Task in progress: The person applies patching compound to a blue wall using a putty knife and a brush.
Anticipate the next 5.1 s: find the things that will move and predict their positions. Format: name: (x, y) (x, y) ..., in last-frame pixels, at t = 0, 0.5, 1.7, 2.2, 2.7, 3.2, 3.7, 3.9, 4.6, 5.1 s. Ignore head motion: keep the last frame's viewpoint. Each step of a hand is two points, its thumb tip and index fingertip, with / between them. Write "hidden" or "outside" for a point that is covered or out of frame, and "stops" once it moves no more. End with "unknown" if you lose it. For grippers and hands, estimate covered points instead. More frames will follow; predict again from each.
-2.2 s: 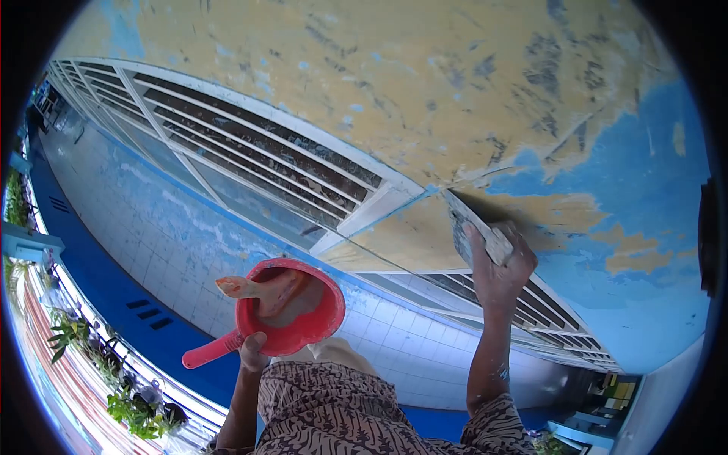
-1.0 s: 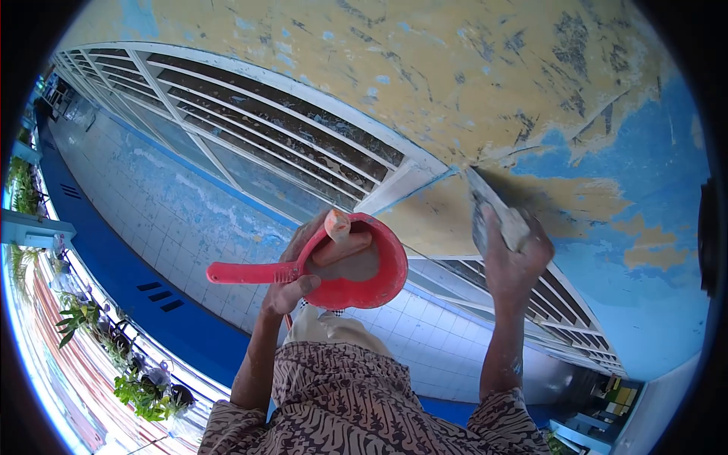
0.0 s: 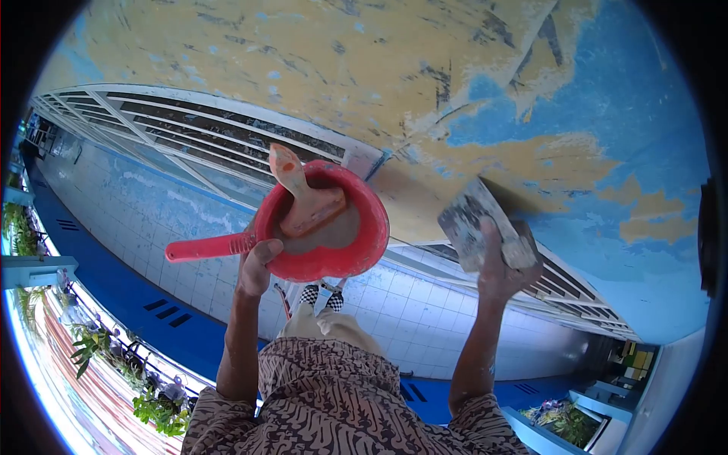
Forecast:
red plastic water dipper: (318, 223) (307, 227) (288, 260) (312, 248) (225, 186) (252, 152) (263, 130) stops
metal scraper trowel: (479, 224) (470, 221) (537, 209) (509, 232) (514, 234) (550, 218) (537, 223) (546, 240) (547, 235) (553, 222)
wooden-handled paintbrush: (305, 199) (294, 200) (276, 234) (300, 219) (203, 151) (234, 118) (247, 97) stops
left hand: (273, 245)/(282, 205) (262, 249)/(269, 204) (244, 287)/(258, 231) (258, 278)/(272, 208) (134, 254)/(162, 157) (148, 212)/(174, 126) (138, 173)/(176, 104) (139, 166)/(181, 94) (139, 158)/(181, 100) (139, 160)/(187, 101)
right hand: (479, 215)/(489, 211) (473, 211)/(478, 212) (545, 238)/(572, 220) (516, 243)/(542, 233) (542, 246)/(555, 251) (574, 241)/(579, 240) (563, 240)/(567, 237) (573, 248)/(578, 243) (577, 248)/(584, 246) (574, 237)/(585, 237)

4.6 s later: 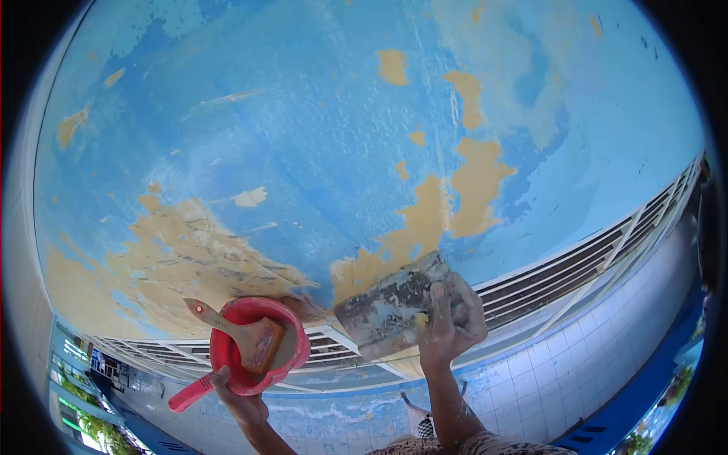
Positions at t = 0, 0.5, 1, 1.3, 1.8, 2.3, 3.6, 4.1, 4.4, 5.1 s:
red plastic water dipper: (257, 345) (259, 345) (258, 345) (259, 344) (251, 352) (249, 379) (264, 387) (268, 392) (264, 400) (273, 394)
metal scraper trowel: (398, 306) (395, 296) (396, 288) (393, 297) (382, 283) (361, 289) (317, 314) (333, 331) (327, 333) (328, 334)
wooden-handled paintbrush: (243, 334) (244, 336) (245, 335) (247, 334) (237, 347) (238, 374) (251, 380) (256, 385) (250, 393) (259, 386)
left hand: (214, 369)/(222, 346) (214, 369)/(225, 346) (213, 368)/(225, 344) (216, 367)/(228, 345) (216, 378)/(230, 354) (216, 403)/(228, 381) (234, 410)/(243, 388) (239, 416)/(248, 392) (236, 423)/(245, 397) (245, 416)/(253, 390)
right hand: (440, 286)/(456, 273) (433, 281)/(449, 268) (441, 270)/(456, 255) (437, 267)/(453, 252) (424, 245)/(443, 224) (395, 254)/(411, 235) (341, 292)/(340, 279) (345, 307)/(341, 297) (342, 314)/(339, 306) (340, 318)/(339, 308)

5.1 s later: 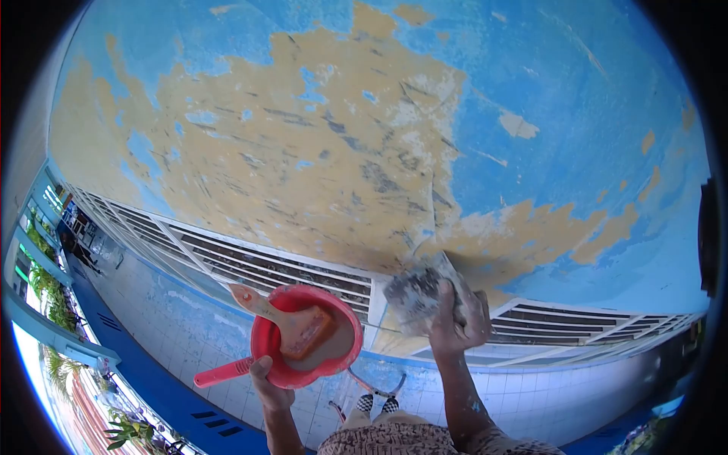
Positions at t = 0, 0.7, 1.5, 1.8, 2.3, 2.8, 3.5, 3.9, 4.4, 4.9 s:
red plastic water dipper: (304, 337) (314, 339) (330, 340) (334, 340) (337, 334) (327, 332) (309, 348) (300, 350) (299, 344) (292, 350)
metal scraper trowel: (424, 295) (418, 275) (430, 305) (467, 286) (476, 263) (503, 268) (490, 263) (473, 259) (443, 225) (441, 270)
wooden-handled paintbrush: (289, 322) (298, 326) (313, 324) (317, 326) (320, 322) (311, 321) (293, 335) (288, 339) (284, 334) (276, 341)
left hand: (263, 357)/(273, 322) (272, 362)/(285, 330) (285, 360)/(298, 324) (288, 361)/(301, 325) (291, 352)/(304, 317) (281, 357)/(294, 320) (265, 373)/(278, 333) (258, 373)/(270, 334) (255, 369)/(268, 334) (252, 373)/(264, 334)
right hand: (444, 282)/(456, 273) (455, 263)/(470, 250) (448, 277)/(459, 269) (494, 266)/(510, 255) (525, 243)/(545, 230) (546, 247)/(564, 233) (533, 228)/(553, 211) (518, 214)/(535, 194) (493, 196)/(511, 177) (488, 228)/(508, 210)

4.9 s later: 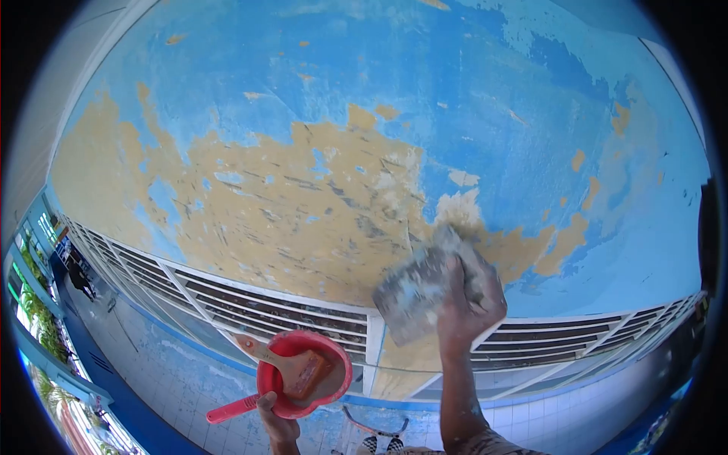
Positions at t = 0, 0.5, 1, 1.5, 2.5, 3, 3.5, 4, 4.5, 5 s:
red plastic water dipper: (303, 374) (321, 372) (309, 373) (326, 372) (384, 419) (412, 438) (404, 447) (396, 448) (386, 427) (388, 420)
metal scraper trowel: (420, 288) (413, 248) (434, 290) (410, 269) (460, 386) (422, 384) (403, 396) (398, 404) (395, 391) (391, 381)
wooden-handled paintbrush: (288, 366) (308, 362) (295, 365) (311, 364) (377, 405) (413, 419) (405, 428) (398, 433) (377, 418) (383, 408)
left hand: (268, 392)/(275, 363) (285, 390)/(293, 362) (276, 391)/(283, 363) (291, 392)/(296, 363) (351, 422)/(364, 398) (383, 430)/(402, 413) (376, 440)/(394, 423) (367, 439)/(385, 424) (372, 415)/(390, 400) (383, 421)/(397, 401)
right hand: (451, 253)/(464, 238) (456, 225)/(468, 209) (464, 260)/(476, 246) (447, 250)/(458, 236) (487, 372)/(499, 356) (452, 393)/(451, 380) (438, 376)/(438, 351) (392, 389)/(390, 386) (432, 401)/(429, 398) (451, 414)/(450, 406)

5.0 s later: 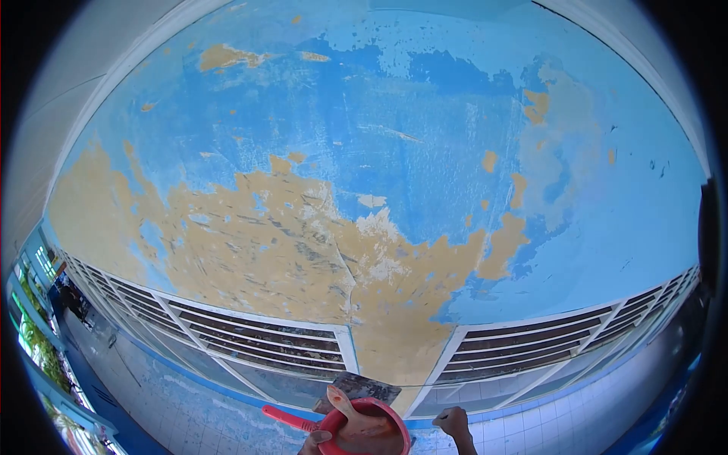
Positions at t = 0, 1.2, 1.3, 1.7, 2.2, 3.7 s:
red plastic water dipper: (362, 430) (353, 437) (356, 435) (360, 430) (363, 413) (386, 401)
metal scraper trowel: (362, 392) (342, 407) (342, 407) (349, 407) (334, 393) (352, 377)
wooden-handled paintbrush: (356, 419) (355, 419) (354, 421) (365, 431) (390, 413) (479, 130)
left hand: (354, 430)/(371, 412) (348, 440)/(342, 410) (352, 441)/(343, 412) (353, 439)/(354, 418) (340, 426)/(339, 405) (347, 406)/(360, 405)
right hand: (436, 425)/(434, 417) (358, 436)/(359, 408) (358, 436)/(359, 411) (369, 435)/(366, 428) (381, 419)/(386, 404) (489, 129)/(501, 107)

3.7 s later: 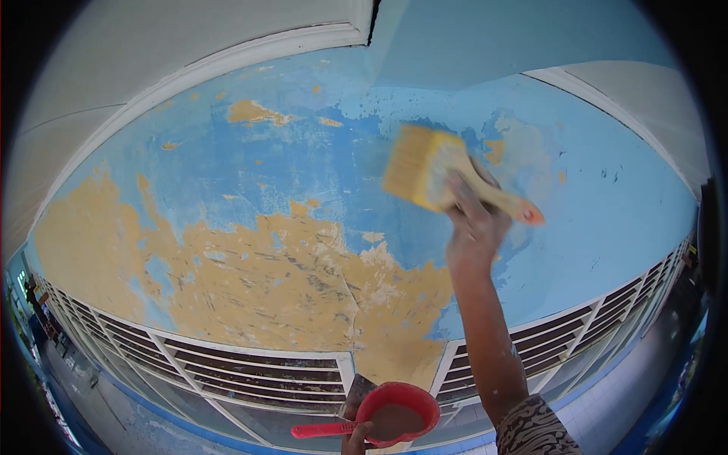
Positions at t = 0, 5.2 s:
red plastic water dipper: (394, 415) (371, 435)
metal scraper trowel: (359, 397) (341, 416)
wooden-handled paintbrush: (453, 177) (500, 191)
left hand: (359, 423)/(370, 422) (332, 451)/(342, 445)
right hand: (460, 177)/(467, 159) (503, 201)/(506, 184)

